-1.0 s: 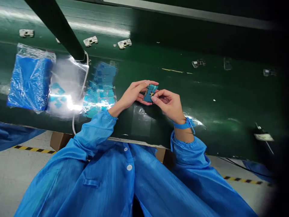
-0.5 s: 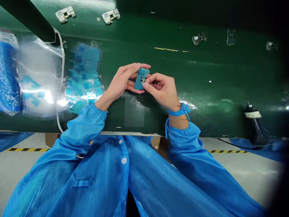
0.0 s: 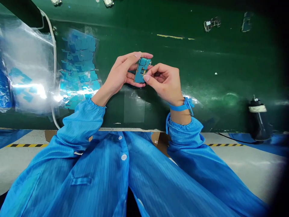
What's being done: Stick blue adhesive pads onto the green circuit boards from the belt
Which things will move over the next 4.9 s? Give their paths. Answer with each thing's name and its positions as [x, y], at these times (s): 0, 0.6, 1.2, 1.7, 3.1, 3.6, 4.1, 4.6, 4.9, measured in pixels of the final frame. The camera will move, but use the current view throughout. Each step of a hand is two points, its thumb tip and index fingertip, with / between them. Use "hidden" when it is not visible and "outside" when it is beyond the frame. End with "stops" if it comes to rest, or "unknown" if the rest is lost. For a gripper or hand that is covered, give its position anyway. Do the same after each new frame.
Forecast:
small circuit board: [142, 71] [142, 70] [141, 70] [141, 70] [139, 69] [139, 61] [137, 68] [137, 65] [138, 69]
blue adhesive pad: [141, 71] [141, 71] [140, 71] [140, 71] [138, 70] [139, 61] [137, 68] [136, 65] [138, 70]
left hand: [144, 52]/[152, 58] [149, 54]/[152, 58] [147, 53]/[152, 58] [143, 52]/[152, 58] [146, 67]/[151, 54] [150, 75]/[149, 44] [151, 66]/[149, 56] [149, 65]/[148, 54] [148, 71]/[149, 57]
right hand: [143, 78]/[146, 80] [143, 78]/[146, 80] [144, 78]/[146, 79] [144, 78]/[146, 79] [144, 77]/[149, 78] [162, 61]/[153, 68] [145, 73]/[148, 78] [144, 71]/[145, 77] [161, 62]/[155, 58]

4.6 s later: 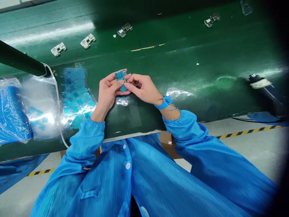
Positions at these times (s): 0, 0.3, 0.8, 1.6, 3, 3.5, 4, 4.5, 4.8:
small circuit board: [121, 80] [124, 83] [127, 85] [126, 83] [192, 29] stops
small circuit board: [88, 41] [88, 41] [88, 41] [88, 41] [101, 44] [100, 77] [105, 77] [104, 74] [102, 75]
blue adhesive pad: [121, 80] [124, 83] [127, 86] [126, 84] [178, 15] stops
blue adhesive pad: hidden hidden hidden hidden [119, 96] [119, 96] [119, 96] [123, 72] [125, 75]
left hand: [126, 80]/[125, 71] [127, 84]/[127, 73] [130, 87]/[132, 78] [130, 84]/[130, 73] [108, 70]/[101, 59] [110, 71]/[111, 72] [115, 77]/[111, 75] [123, 77]/[120, 72] [126, 79]/[121, 73]
right hand: [124, 86]/[129, 88] [133, 77]/[130, 73] [131, 78]/[130, 77] [136, 72]/[133, 70] [101, 39]/[107, 39] [126, 96]/[122, 86] [130, 95]/[129, 96] [120, 82]/[128, 79] [127, 80]/[131, 78]

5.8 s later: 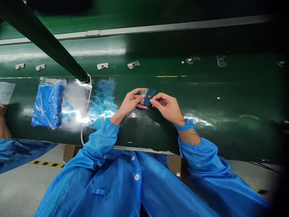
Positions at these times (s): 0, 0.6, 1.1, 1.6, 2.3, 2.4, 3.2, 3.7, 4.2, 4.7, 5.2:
left hand: [149, 94]/[147, 90] [145, 91]/[150, 91] [143, 89]/[150, 91] [142, 90]/[150, 91] [145, 90]/[151, 92] [145, 90]/[151, 92] [145, 90]/[151, 92] [144, 90]/[151, 92] [144, 90]/[152, 92] [145, 90]/[152, 92] [147, 92]/[153, 93]

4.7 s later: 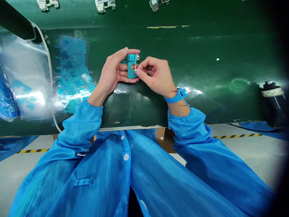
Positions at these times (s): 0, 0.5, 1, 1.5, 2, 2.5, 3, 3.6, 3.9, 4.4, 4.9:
small circuit board: [133, 66] [134, 65] [134, 64] [134, 66] [134, 66] [134, 66] [134, 65] [136, 65] [137, 56] [131, 56] [146, 24]
blue adhesive pad: [132, 67] [133, 66] [133, 65] [133, 66] [133, 66] [133, 66] [133, 66] [135, 64] [137, 56] [131, 57] [146, 24]
left hand: [129, 47]/[140, 53] [131, 50]/[141, 52] [130, 49]/[140, 50] [131, 49]/[139, 53] [131, 49]/[139, 53] [132, 49]/[140, 53] [131, 48]/[139, 53] [140, 72]/[139, 52] [141, 67]/[136, 42] [137, 52]/[135, 51] [110, 42]/[112, 36]
right hand: [135, 72]/[138, 74] [134, 71]/[138, 73] [136, 71]/[138, 73] [136, 71]/[138, 73] [136, 72]/[137, 73] [136, 72]/[137, 73] [136, 71]/[138, 73] [133, 72]/[140, 73] [148, 56]/[144, 63] [133, 68]/[136, 74] outside

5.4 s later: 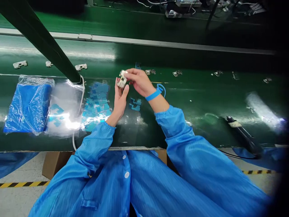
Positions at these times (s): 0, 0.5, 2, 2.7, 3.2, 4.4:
small circuit board: [122, 80] [122, 90] [139, 96] [142, 100] [142, 101] [144, 102]
blue adhesive pad: [135, 107] [135, 107] [148, 94] [143, 101] stops
left hand: [126, 86]/[122, 78] [129, 90]/[130, 88] [140, 95]/[139, 94] [139, 92]/[142, 92] [139, 93]/[144, 93] [142, 95]/[144, 93]
right hand: [123, 73]/[124, 75] [137, 109]/[135, 102] [146, 99]/[146, 97] [145, 103]/[144, 106] [143, 103]/[143, 105] [143, 105]/[143, 105]

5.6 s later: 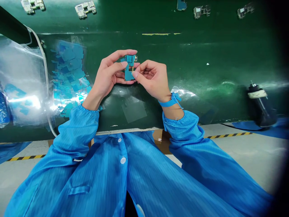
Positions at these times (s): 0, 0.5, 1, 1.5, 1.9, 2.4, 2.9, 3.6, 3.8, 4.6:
small circuit board: [131, 68] [128, 64] [127, 67] [147, 18] [161, 15] stops
small circuit board: [33, 5] [33, 5] [33, 5] [33, 5] [33, 2] [14, 26] [93, 80] [114, 89] [115, 97] hidden
blue adhesive pad: [130, 68] [127, 65] [127, 67] [147, 18] [161, 15] stops
blue adhesive pad: hidden hidden hidden [122, 64] [122, 64] [122, 64] [122, 64] [130, 73] [131, 68] [148, 50]
clear backing sheet: [133, 105] [133, 105] [133, 105] [133, 105] [133, 105] [133, 105] [133, 105] [133, 105] [129, 110] [9, 105]
left hand: [131, 64]/[135, 53] [136, 73]/[131, 47] [135, 67]/[132, 51] [110, 46]/[110, 41] [90, 46]/[85, 38] [73, 32]/[71, 15] [107, 77]/[107, 71] [124, 89]/[112, 76] [129, 91]/[124, 92] [3, 51]/outside
right hand: [132, 73]/[135, 76] [139, 64]/[139, 68] [131, 71]/[132, 77] [139, 4]/outside [53, 20]/[51, 7] [88, 41]/[97, 44] [123, 70]/[120, 59] [129, 76]/[127, 70] [131, 76]/[131, 69] [145, 59]/[144, 52]

